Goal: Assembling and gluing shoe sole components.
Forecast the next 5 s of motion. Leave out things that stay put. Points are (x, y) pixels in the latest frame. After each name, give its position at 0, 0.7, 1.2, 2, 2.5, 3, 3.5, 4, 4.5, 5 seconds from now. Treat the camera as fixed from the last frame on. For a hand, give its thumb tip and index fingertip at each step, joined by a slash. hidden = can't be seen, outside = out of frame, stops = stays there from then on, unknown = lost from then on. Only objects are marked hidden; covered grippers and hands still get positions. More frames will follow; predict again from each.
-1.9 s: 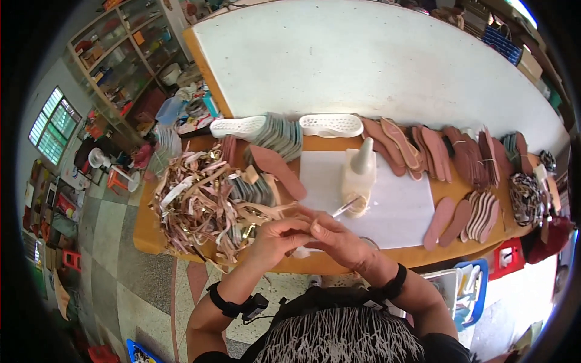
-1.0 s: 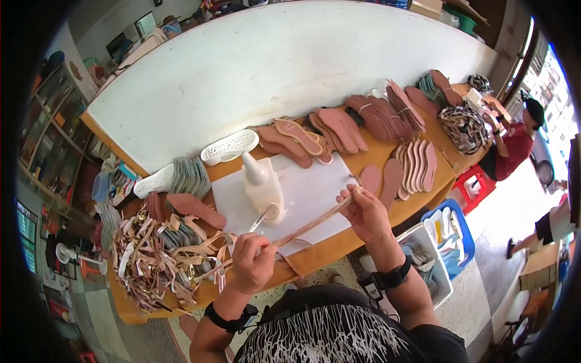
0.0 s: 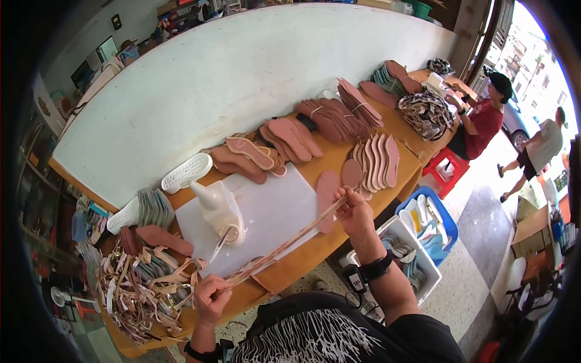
long pink edging strip: (287, 244) (281, 257) (249, 262) (236, 274) stops
long pink edging strip: hidden hidden hidden hidden (105, 275) (82, 284) (48, 260) (211, 280) (293, 238) (307, 239)
left hand: (228, 289)/(229, 287) (219, 299)/(216, 292) (193, 296)/(193, 296) (132, 287)/(132, 286) (104, 279)/(105, 275) (66, 274)/(63, 271) (35, 248)/(38, 246) (206, 251)/(209, 254) (282, 259)/(287, 257) (300, 256)/(302, 258)
right hand: (352, 189)/(346, 188) (359, 189)/(354, 190) (325, 208)/(324, 211) (324, 217)/(323, 218) (352, 210)/(349, 210) (307, 203)/(303, 202) (252, 213)/(252, 211) (200, 245)/(201, 244) (305, 202)/(297, 210) (339, 196)/(322, 206)

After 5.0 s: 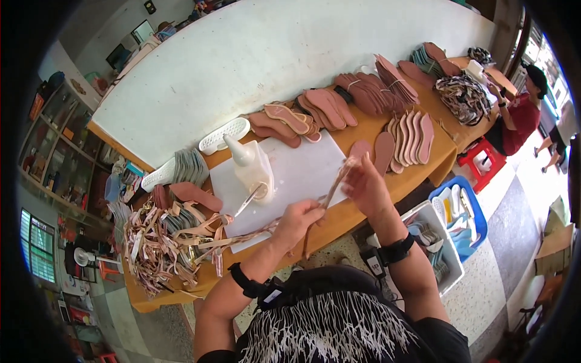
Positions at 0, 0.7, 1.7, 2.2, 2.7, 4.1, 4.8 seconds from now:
long pink edging strip: (330, 195) (318, 200) (267, 230) (239, 230) stops
long pink edging strip: hidden hidden hidden hidden hidden (131, 239) (96, 217)
left hand: (322, 212)/(324, 215) (306, 220)/(309, 223) (231, 246)/(231, 254) (138, 251)/(135, 254) (111, 241)/(115, 245) (131, 240)/(131, 245) (90, 221)/(97, 219)
right hand: (365, 156)/(349, 164) (339, 170)/(332, 175) (331, 194)/(332, 197) (345, 185)/(346, 191) (315, 175)/(314, 175) (328, 185)/(327, 183) (265, 191)/(264, 190)

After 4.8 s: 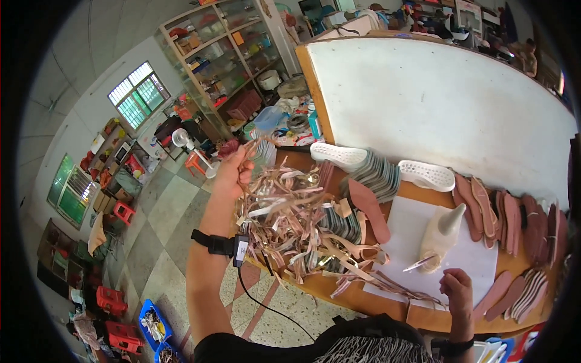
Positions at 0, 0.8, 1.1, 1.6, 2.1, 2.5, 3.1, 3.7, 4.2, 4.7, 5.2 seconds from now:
long pink edging strip: (252, 150) (427, 246) (476, 275) (467, 298) (448, 304) (428, 302) (430, 300) (455, 298) (451, 310) (444, 315) (445, 310)
left hand: (241, 148)/(251, 153) (403, 244)/(408, 250) (450, 284)/(448, 289) (434, 307)/(429, 311) (406, 309)/(405, 310) (381, 305)/(380, 304) (369, 300)/(365, 300) (457, 308)/(458, 296) (458, 302)/(458, 300) (453, 300)/(454, 298) (451, 293)/(450, 298)
right hand: (449, 275)/(447, 272) (434, 285)/(428, 277) (465, 274)/(455, 271) (496, 285)/(494, 288) (488, 292)/(488, 294) (475, 292)/(473, 292) (490, 290)/(486, 288) (462, 299)/(459, 298) (463, 302)/(457, 301) (454, 306)/(456, 302) (457, 299)/(451, 304)

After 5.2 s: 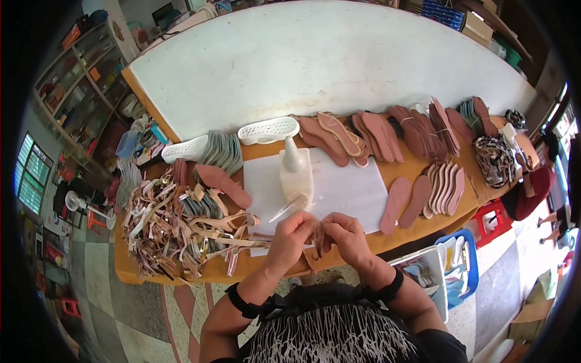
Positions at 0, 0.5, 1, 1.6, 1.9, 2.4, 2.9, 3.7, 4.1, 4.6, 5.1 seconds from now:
long pink edging strip: (319, 240) (331, 245) (332, 243) (327, 244) (328, 236) (326, 235) (338, 234) (263, 281) (222, 316) (296, 238) (310, 233)
left hand: (313, 221)/(316, 226) (325, 225)/(326, 233) (326, 227)/(326, 235) (321, 225)/(321, 232) (324, 237)/(320, 240) (318, 237)/(316, 244) (324, 234)/(321, 242) (267, 232)/(266, 235) (226, 216)/(224, 217) (280, 240)/(276, 239) (266, 221)/(262, 212)
right hand: (325, 224)/(322, 231) (329, 230)/(328, 235) (337, 226)/(332, 239) (328, 234)/(330, 235) (333, 222)/(333, 226) (332, 225)/(333, 226) (344, 216)/(337, 225) (398, 211)/(395, 214) (400, 288)/(402, 286) (401, 304)/(404, 305) (395, 236)/(399, 242)

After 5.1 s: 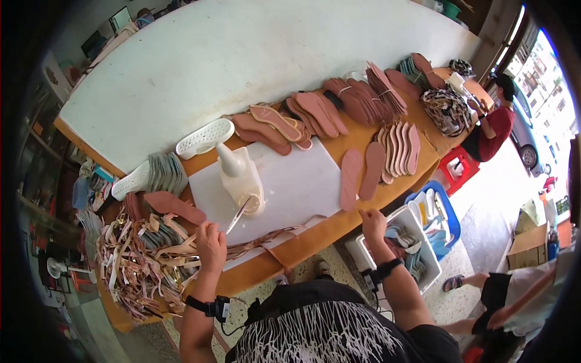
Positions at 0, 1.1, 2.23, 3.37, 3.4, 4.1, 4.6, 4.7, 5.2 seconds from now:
reddish-brown insole: (350, 179) (367, 177) (336, 188) (296, 195) (296, 195) (305, 181) (309, 167) (310, 165) (311, 160)
glue toothbrush: (238, 216) (242, 210) (237, 224) (265, 177) (266, 178) (277, 207) (273, 211) (271, 210) (260, 214)
left hand: (223, 234)/(216, 226) (241, 223)/(241, 214) (236, 239)/(231, 229) (260, 206)/(253, 192) (261, 207)/(254, 193) (268, 232)/(263, 219) (263, 237)/(258, 225) (261, 238)/(256, 225) (254, 240)/(248, 229)
right hand: (359, 210)/(366, 215) (362, 184)/(363, 182) (339, 199)/(336, 193) (303, 210)/(295, 204) (303, 210)/(295, 203) (308, 193)/(300, 188) (311, 175)/(304, 173) (311, 172)/(304, 169) (312, 166)/(310, 162)

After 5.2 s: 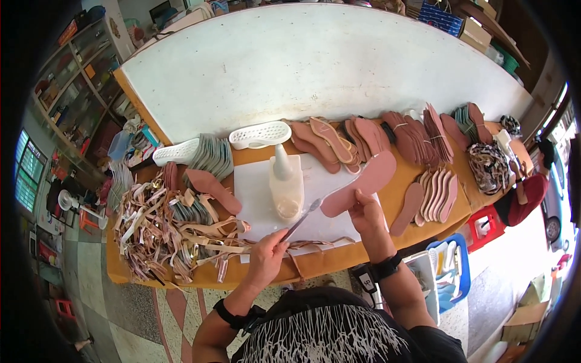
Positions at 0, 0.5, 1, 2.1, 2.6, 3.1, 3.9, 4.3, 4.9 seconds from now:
reddish-brown insole: (360, 185) (358, 190) (359, 193) (359, 193) (354, 193) (320, 222) (338, 193) (307, 211) (321, 205)
glue toothbrush: (301, 221) (300, 227) (304, 227) (315, 227) (303, 219) (265, 202) (253, 190) (241, 186) (263, 177)
left hand: (286, 242)/(285, 231) (285, 249)/(285, 237) (287, 250)/(287, 237) (295, 246)/(299, 234) (291, 242)/(289, 230) (277, 230)/(274, 238) (282, 214)/(270, 212) (267, 215)/(258, 208) (255, 204)/(251, 190)
right hand: (358, 190)/(357, 186) (356, 194)/(356, 192) (355, 196)/(357, 195) (353, 195)/(354, 194) (349, 199)/(350, 194) (342, 210)/(344, 208) (329, 200)/(331, 198) (297, 244)/(292, 241) (324, 214)/(324, 213)

